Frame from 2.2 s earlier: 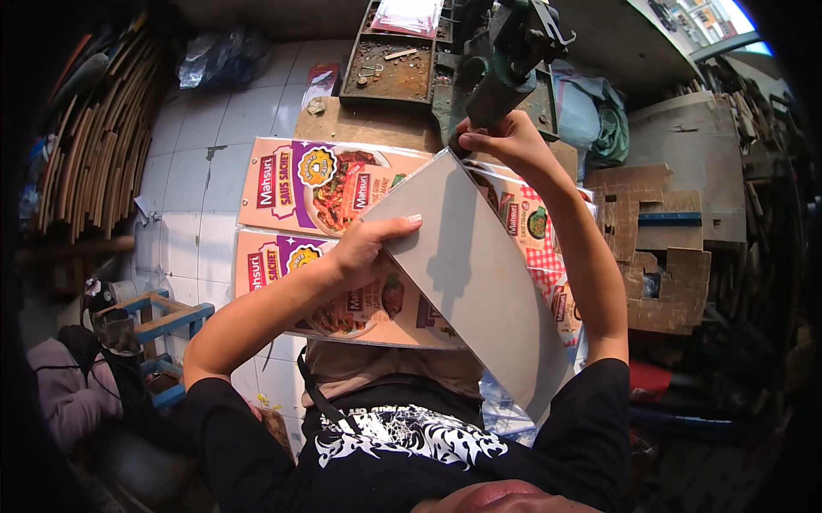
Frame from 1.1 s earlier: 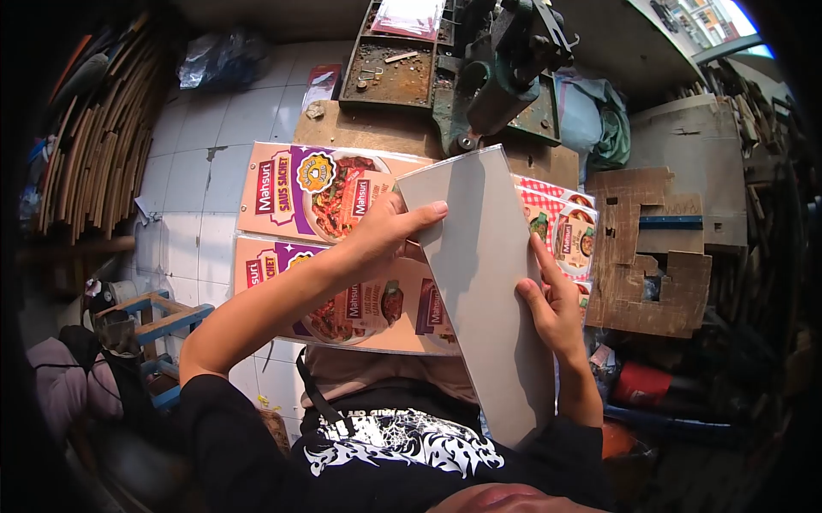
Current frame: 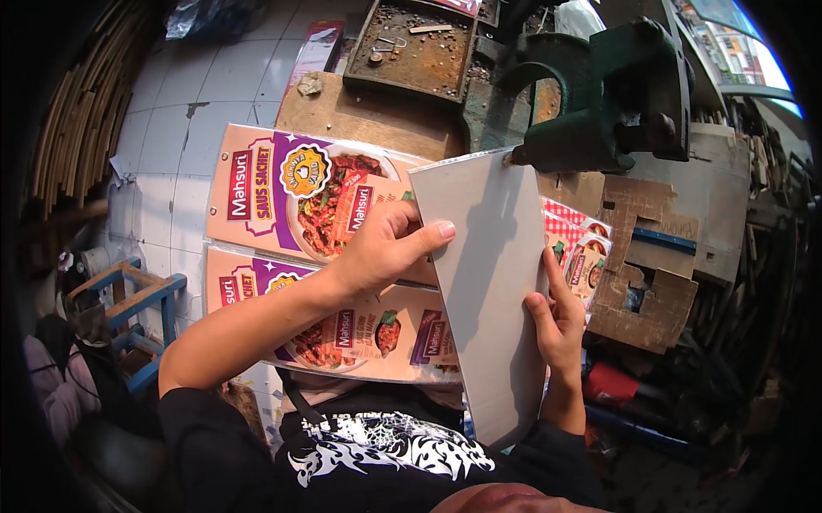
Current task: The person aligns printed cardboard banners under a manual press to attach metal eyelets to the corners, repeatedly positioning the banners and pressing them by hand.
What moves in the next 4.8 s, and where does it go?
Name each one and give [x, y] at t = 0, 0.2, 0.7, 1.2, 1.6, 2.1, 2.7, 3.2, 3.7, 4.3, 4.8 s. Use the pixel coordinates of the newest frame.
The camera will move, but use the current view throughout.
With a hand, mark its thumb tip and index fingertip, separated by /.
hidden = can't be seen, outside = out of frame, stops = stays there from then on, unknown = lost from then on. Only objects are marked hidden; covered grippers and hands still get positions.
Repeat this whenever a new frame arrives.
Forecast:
printed Mahsuri cardboard banner: [491, 289] [491, 289] [490, 288] [491, 290] [491, 290] [491, 287] [480, 314] [488, 325] [487, 332] [488, 339] [488, 345]
left hand: [449, 225]/[460, 233] [448, 231]/[459, 231] [447, 231]/[459, 231] [448, 231]/[461, 232] [449, 230]/[459, 234] [449, 227]/[459, 233] [455, 238]/[465, 220] [434, 256]/[454, 212] [426, 267]/[459, 225] [424, 278]/[459, 248] [434, 278]/[467, 247]
right hand: [529, 294]/[550, 249] [529, 294]/[550, 251] [528, 292]/[549, 249] [529, 292]/[549, 250] [530, 291]/[549, 248] [529, 291]/[548, 248] [531, 316]/[547, 273] [580, 136]/[579, 131] [569, 123]/[570, 123] [542, 148]/[540, 136] [511, 163]/[512, 154]

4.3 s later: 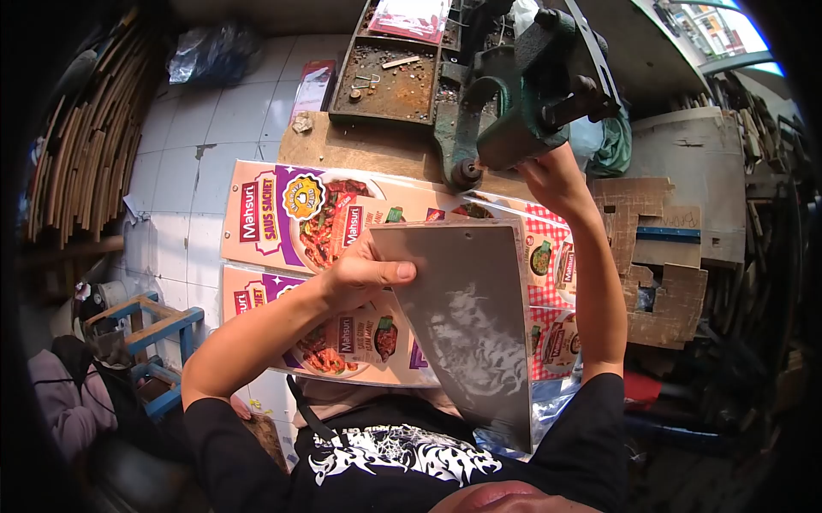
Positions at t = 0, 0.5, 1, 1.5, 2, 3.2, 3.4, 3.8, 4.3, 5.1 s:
printed Mahsuri cardboard banner: [467, 327] [473, 332] [477, 325] [494, 328] [503, 295] [508, 288] [508, 288] [507, 286] [509, 318] [403, 397]
left hand: [402, 274]/[435, 248] [411, 272]/[443, 247] [414, 265]/[441, 244] [467, 284]/[468, 275] [457, 225]/[469, 216] [462, 226]/[475, 224] [463, 223]/[477, 219] [462, 226]/[474, 224] [466, 244]/[473, 238] [331, 374]/[386, 361]
right hand: [506, 152]/[502, 142] [480, 170]/[479, 162] [524, 181]/[508, 172] [520, 361]/[554, 313] [530, 316]/[553, 271] [531, 310]/[552, 269] [531, 309]/[553, 267] [530, 308]/[550, 268] [536, 342]/[563, 302] [488, 437]/[481, 428]

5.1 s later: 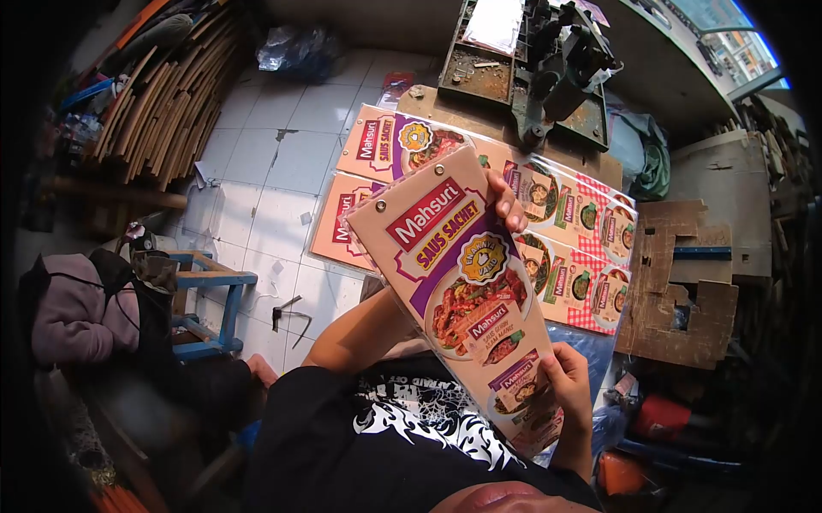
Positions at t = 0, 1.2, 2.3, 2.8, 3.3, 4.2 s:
printed Mahsuri cardboard banner: [475, 301] [502, 239] [501, 180] stops
printed Mahsuri cardboard banner: [546, 269] [546, 269] [546, 269] [517, 254] [505, 243] [485, 248]
left hand: [457, 185]/[497, 178] [302, 191]/[319, 179] [333, 204]/[323, 190] [327, 221]/[317, 213] [322, 230]/[316, 221] [327, 217]/[319, 210]
right hand: [547, 357]/[539, 355] [660, 282]/[659, 269] [627, 296]/[636, 287] [618, 300]/[627, 291] [621, 297]/[628, 288] [616, 303]/[624, 298]

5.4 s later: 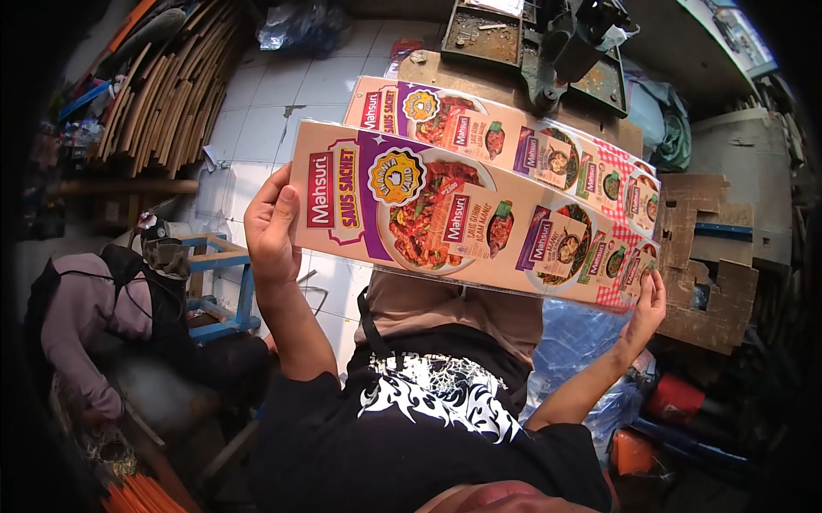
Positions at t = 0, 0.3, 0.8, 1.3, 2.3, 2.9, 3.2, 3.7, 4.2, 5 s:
printed Mahsuri cardboard banner: [511, 228] [518, 229] [530, 173] [493, 231] hidden [485, 229] [486, 229] [488, 230] [489, 231] [488, 222]
left hand: [287, 186]/[299, 162] [266, 185]/[276, 151] [292, 96]/[351, 27] [367, 139]/[391, 125] unknown
right hand: [649, 278]/[654, 270] [664, 279]/[671, 270] [697, 356]/[707, 334] [695, 324]/[690, 307] [603, 87]/[597, 85] [595, 83]/[593, 80] [606, 78]/[602, 72] [595, 81]/[594, 76] [600, 90]/[606, 91] [572, 91]/[579, 89]

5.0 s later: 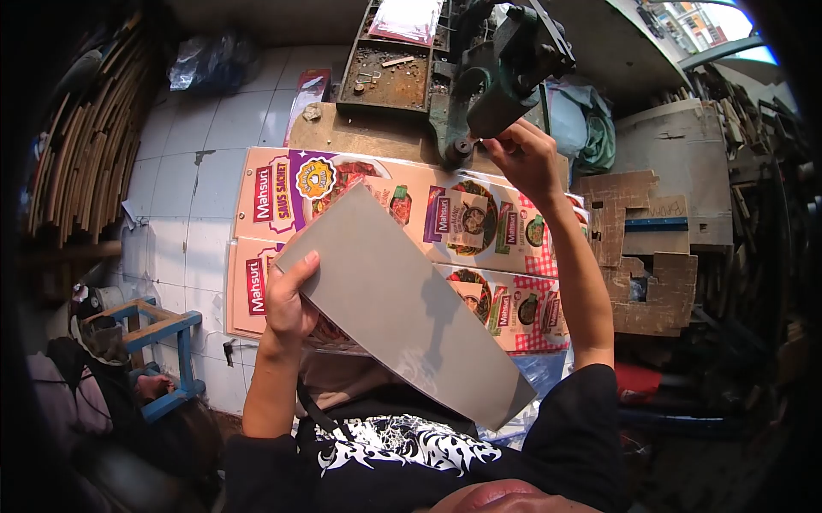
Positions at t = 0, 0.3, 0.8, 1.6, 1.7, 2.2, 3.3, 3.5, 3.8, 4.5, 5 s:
printed Mahsuri cardboard banner: [401, 305] [400, 307] [398, 305] [464, 325] [471, 320] [482, 266] [480, 251] [479, 250] [478, 253] [478, 281] [483, 284]
left hand: [312, 254]/[325, 220] [312, 254]/[325, 221] [311, 253]/[323, 222] [388, 241]/[402, 227] [413, 233]/[417, 222] [432, 199]/[435, 194] [427, 201]/[438, 197] [427, 202]/[437, 197] [427, 198]/[435, 195] [424, 230]/[441, 223] [425, 233]/[447, 219]
right hand: [487, 142]/[495, 139] [474, 143]/[480, 139] [474, 151]/[477, 147] [529, 360]/[528, 367] [532, 351]/[530, 358] [538, 305]/[537, 318] [536, 298]/[535, 313] [536, 298]/[536, 313] [536, 301]/[535, 314] [585, 218]/[575, 217] [472, 149]/[469, 140]

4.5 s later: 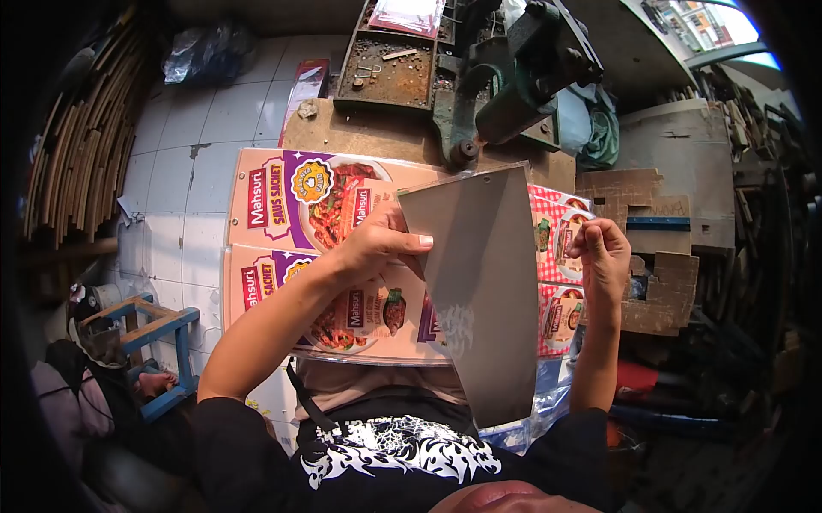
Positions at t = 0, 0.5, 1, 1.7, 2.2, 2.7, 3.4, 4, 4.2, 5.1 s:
printed Mahsuri cardboard banner: [483, 295] [488, 302] [488, 301] [501, 284] [507, 274] [509, 269] [509, 278] [580, 337] [582, 333] [433, 222]
left hand: [428, 242]/[445, 232] [429, 246]/[452, 228] [429, 249]/[452, 231] [457, 212]/[461, 205] [458, 202]/[469, 192] [458, 201]/[468, 195] [458, 207]/[469, 193] [340, 290]/[459, 269] [349, 366]/[402, 297] [227, 287]/[204, 263]
right hand: [595, 230]/[584, 226] [479, 152]/[475, 142] [480, 155]/[476, 136] [535, 309]/[558, 269] [536, 291]/[551, 256] [537, 288]/[553, 252] [540, 295]/[556, 259] [596, 405]/[593, 409] [559, 384]/[555, 395] [571, 322]/[594, 308]

